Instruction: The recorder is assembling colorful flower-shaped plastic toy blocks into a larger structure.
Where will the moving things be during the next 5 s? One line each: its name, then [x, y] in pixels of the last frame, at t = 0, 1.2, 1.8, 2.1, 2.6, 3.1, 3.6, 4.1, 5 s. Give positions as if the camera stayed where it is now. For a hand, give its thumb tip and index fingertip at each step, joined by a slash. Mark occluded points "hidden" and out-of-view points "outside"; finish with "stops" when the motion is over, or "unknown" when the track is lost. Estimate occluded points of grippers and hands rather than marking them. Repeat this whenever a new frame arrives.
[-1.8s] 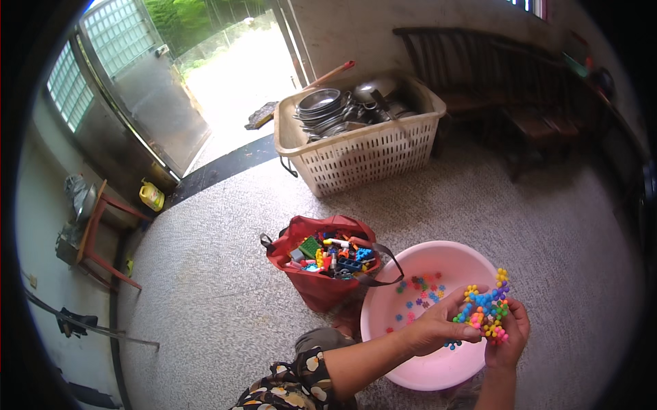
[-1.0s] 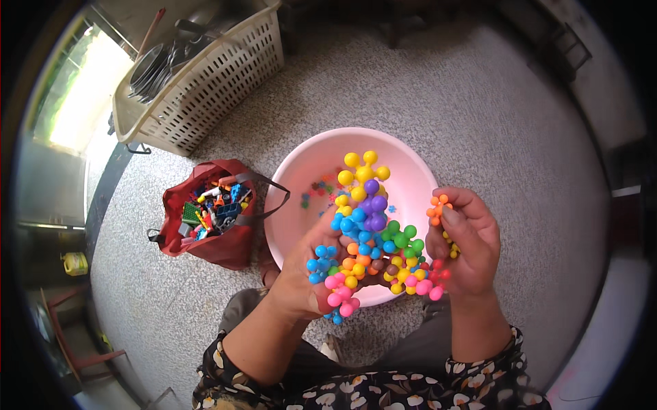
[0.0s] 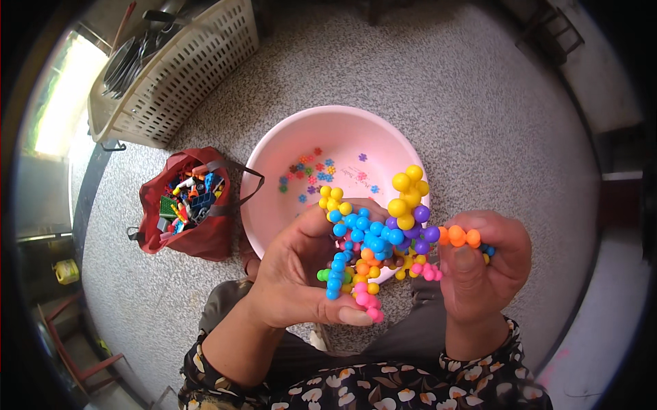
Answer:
multicolored flower block structure: [377, 243] [374, 236] [377, 246] [370, 249] [368, 249] [364, 238] [360, 233] [361, 232] [357, 228]
orange flower block: [459, 237] [439, 229] [440, 220] [436, 215] [435, 214] [421, 218] [444, 233] [403, 264] [384, 245]
blue flower block: [488, 250] [471, 243] [468, 239] [463, 236] [457, 235] [456, 234] [474, 247] [463, 252] [441, 261]
yellow flower block: [485, 258] [471, 254] [469, 251] [464, 249] [459, 248] [458, 246] [473, 258] [461, 261] [438, 267]
left hand: [360, 333]/[368, 206] [321, 273]/[357, 218] [351, 324]/[363, 188] [366, 330]/[349, 188] [369, 333]/[344, 176] [318, 279]/[347, 187] [366, 314]/[341, 183] [370, 297]/[331, 210] [346, 279]/[340, 204]
right hand: [449, 257]/[468, 228] [443, 246]/[451, 216] [431, 240]/[445, 212] [425, 234]/[438, 208] [423, 236]/[433, 208] [422, 235]/[430, 206] [433, 247]/[454, 225] [397, 282]/[417, 266] [387, 267]/[402, 240]

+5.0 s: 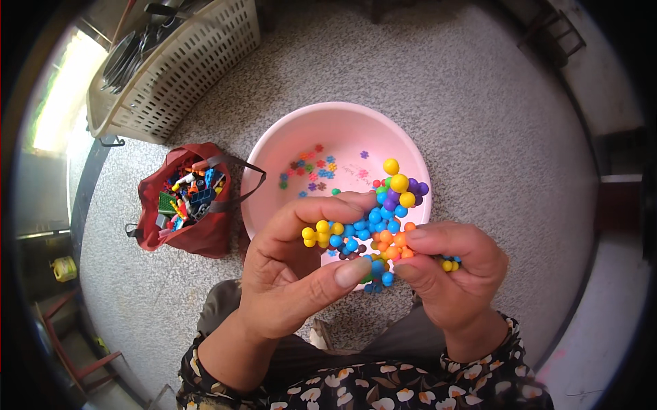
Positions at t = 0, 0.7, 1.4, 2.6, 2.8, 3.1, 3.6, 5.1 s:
multicolored flower block structure: [370, 225] [358, 226] [345, 224] [350, 222] [350, 227] [349, 228] [348, 225] [356, 220]
orange flower block: [396, 243] [377, 249] [364, 243] [353, 225] [351, 236] [343, 237] [346, 228] [366, 228]
yellow flower block: hidden hidden hidden [439, 190] [438, 178] [448, 183] [407, 235] [393, 239]
blue flower block: [453, 259] [433, 266] hidden hidden [443, 208] [455, 216] [450, 246] [439, 250]
yellow flower block: [450, 265] [434, 273] [422, 265] [450, 232] [450, 232] [461, 230] hidden [441, 263]
left hand: [358, 278]/[352, 201] [363, 263]/[358, 199] [356, 252]/[346, 193] [344, 236]/[345, 180] [340, 238]/[343, 181] [332, 240]/[341, 183] [328, 241]/[336, 182] [348, 237]/[350, 198]
right hand: [399, 265]/[414, 238] [378, 278]/[394, 248] [369, 265]/[379, 247] [447, 188]/[428, 161] [454, 174]/[430, 157] [479, 177]/[442, 166] [406, 247]/[413, 213] [391, 249]/[400, 234]

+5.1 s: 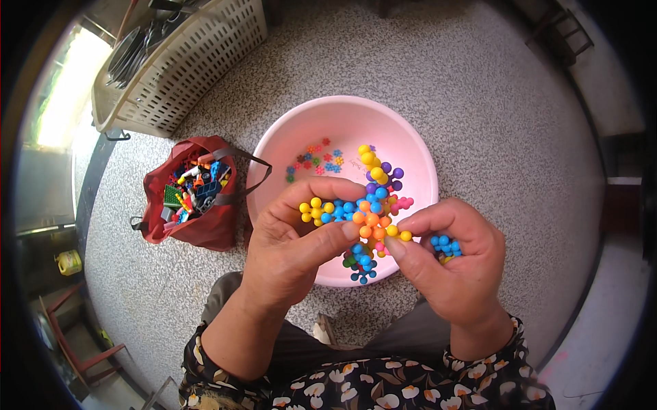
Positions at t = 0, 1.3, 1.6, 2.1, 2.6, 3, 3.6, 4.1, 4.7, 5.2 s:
multicolored flower block structure: [361, 213] [361, 209] [361, 206] [353, 201] [348, 200] [350, 198] [365, 221] [366, 226] [369, 237] [368, 228]
orange flower block: [372, 221] [365, 221] [365, 218] [351, 212] [348, 209] [349, 206] [367, 234] [360, 243] [356, 239] [365, 233]
yellow flower block: [398, 234] [389, 225] [388, 219] [373, 213] [374, 213] [376, 215] [415, 208] [430, 233] [437, 203] [419, 209]
blue flower block: [446, 246] [435, 244] [432, 242] [422, 238] [417, 234] [418, 234] [452, 227] [467, 244] [477, 225] hidden
yellow flower block: [448, 259] [437, 259] [435, 256] [423, 252] [417, 251] [416, 250] hidden hidden hidden hidden
left hand: [352, 231]/[355, 191] [342, 211]/[346, 188] [344, 211]/[342, 188] [326, 205]/[329, 185] [321, 193]/[326, 176] [318, 189]/[326, 177] [336, 219]/[346, 179] [338, 227]/[355, 185] [332, 241]/[366, 192] [363, 248]/[371, 187]
right hand: [396, 243]/[406, 229] [389, 236]/[397, 219] [388, 228]/[397, 212] [376, 220]/[388, 206] [369, 228]/[378, 199] [368, 223]/[379, 204] [420, 214]/[418, 191] [430, 251]/[427, 212] [433, 215]/[442, 188] [415, 226]/[432, 202]

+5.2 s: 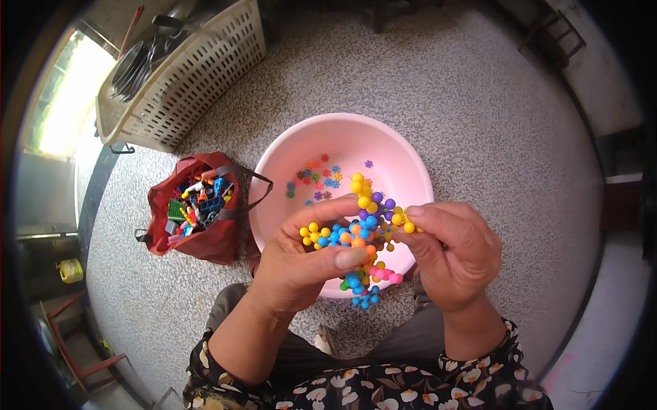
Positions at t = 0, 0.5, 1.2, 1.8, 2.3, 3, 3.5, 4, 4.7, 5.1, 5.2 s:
multicolored flower block structure: [359, 239] [360, 245] [356, 249] [353, 237] [374, 234] [372, 244] [367, 240] [369, 241] [375, 242] stops
orange flower block: [357, 243] [358, 249] [353, 247] [349, 244] [375, 230] [373, 248] [379, 251] [385, 252] [391, 254] stops
yellow flower block: [404, 220] [398, 233] [385, 228] [381, 204] [407, 187] [404, 197] [404, 200] [407, 200] [412, 209] stops
blue flower block: hidden hidden hidden [436, 188] [437, 187] [448, 196] [452, 200] [440, 234] [409, 240] stops
yellow flower block: hidden hidden hidden [452, 219] [423, 232] [433, 226] hidden hidden hidden hidden hidden
left hand: [355, 256]/[362, 202] [353, 270]/[358, 214] [353, 263]/[357, 218] [337, 241]/[350, 203] [357, 250]/[363, 202] [371, 276]/[369, 198] [376, 280]/[356, 195] [384, 280]/[358, 208] [381, 278]/[365, 224] [379, 279]/[368, 234] [380, 276]/[371, 234]
right hand: [402, 236]/[415, 214] [414, 232]/[409, 218] [406, 232]/[400, 214] [446, 177]/[430, 158] [438, 189]/[416, 178] [443, 208]/[432, 185] [456, 199]/[439, 185] [431, 247]/[438, 219] [420, 247]/[421, 230] stops

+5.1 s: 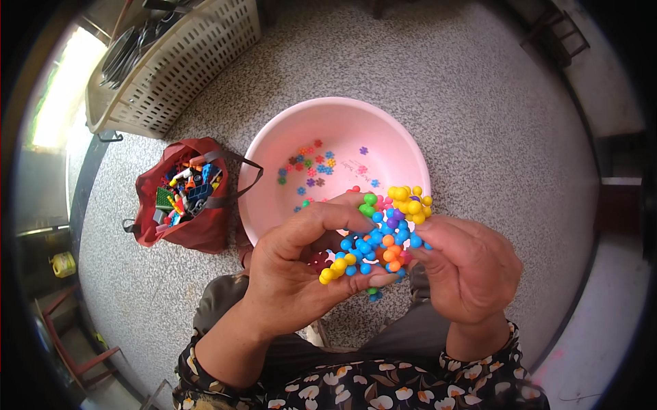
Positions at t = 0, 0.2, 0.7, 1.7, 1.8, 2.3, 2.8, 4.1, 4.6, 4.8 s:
multicolored flower block structure: [375, 239] [375, 237] [374, 233] [366, 223] [361, 222] [353, 210] [353, 203] [341, 221] [326, 209] [330, 209]
orange flower block: [392, 253] [391, 254] [388, 246] [379, 238] [376, 237] [368, 224] [367, 209] [364, 235] [349, 211] [355, 212]
yellow flower block: [419, 203] [420, 204] [414, 197] [406, 177] [401, 175] [383, 158] [359, 146] [316, 182] [283, 175] [288, 180]
blue flower block: [413, 240] [410, 239] [401, 231] [396, 218] [394, 218] [384, 203] [372, 183] [354, 211] [327, 199] [334, 201]
yellow flower block: hidden hidden hidden [461, 196] [451, 199] [418, 240] [410, 234] [420, 237] [379, 255] [373, 248]
left hand: [379, 278]/[368, 228] [379, 275]/[371, 228] [377, 274]/[368, 221] [369, 268]/[353, 210] [369, 268]/[350, 209] [370, 260]/[334, 177] [327, 231]/[334, 155] [353, 257]/[347, 196] [342, 234]/[326, 187] [345, 237]/[332, 191]
right hand: [424, 244]/[426, 224] [425, 246]/[427, 226] [418, 238]/[422, 220] [457, 214]/[459, 187] [445, 216]/[454, 186] [397, 274]/[419, 254] [392, 266]/[411, 246] [409, 260]/[430, 217] [385, 275]/[397, 253] [383, 274]/[391, 250]

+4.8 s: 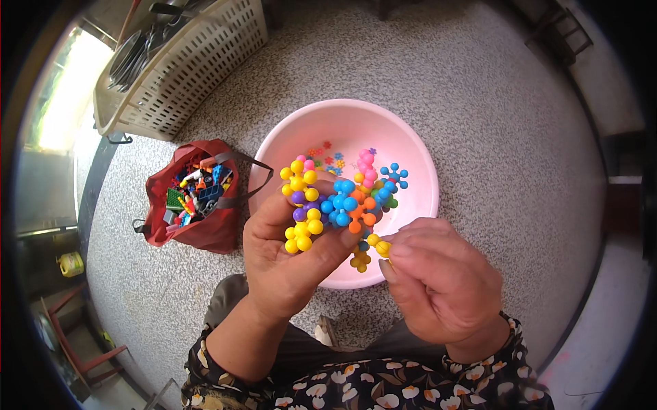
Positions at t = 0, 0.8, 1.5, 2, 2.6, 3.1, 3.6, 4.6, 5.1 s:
multicolored flower block structure: [339, 208] [346, 219] [343, 218] [341, 217] [341, 214] [339, 211] [336, 209] [334, 206] [341, 217]
orange flower block: [362, 211] [379, 222] [372, 217] [371, 213] [366, 228] [362, 227] [362, 222] [361, 211] [378, 213]
yellow flower block: [299, 180] [318, 203] [317, 200] [316, 197] [315, 195] [312, 192] [309, 190] [301, 194] [315, 204]
blue flower block: [343, 201] [363, 222] [359, 218] [358, 215] [356, 210] [354, 207] [351, 204] [347, 207] [363, 218]
yellow flower block: [380, 245] [384, 250] [381, 240] [381, 237] [379, 232] [377, 229] [372, 226] [385, 228] [388, 239]
left hand: [353, 236]/[341, 191] [364, 260]/[351, 201] [358, 250]/[346, 201] [357, 245]/[346, 198] [359, 241]/[346, 195] [355, 234]/[344, 193] [352, 233]/[338, 188] [349, 240]/[330, 189] [347, 253]/[333, 193]
right hand: [390, 270]/[397, 246] [384, 270]/[393, 235] [381, 253]/[394, 224] [381, 247]/[394, 221] [381, 243]/[392, 219] [376, 241]/[391, 212] [372, 241]/[385, 212] [394, 238]/[401, 218] [396, 249]/[404, 233]

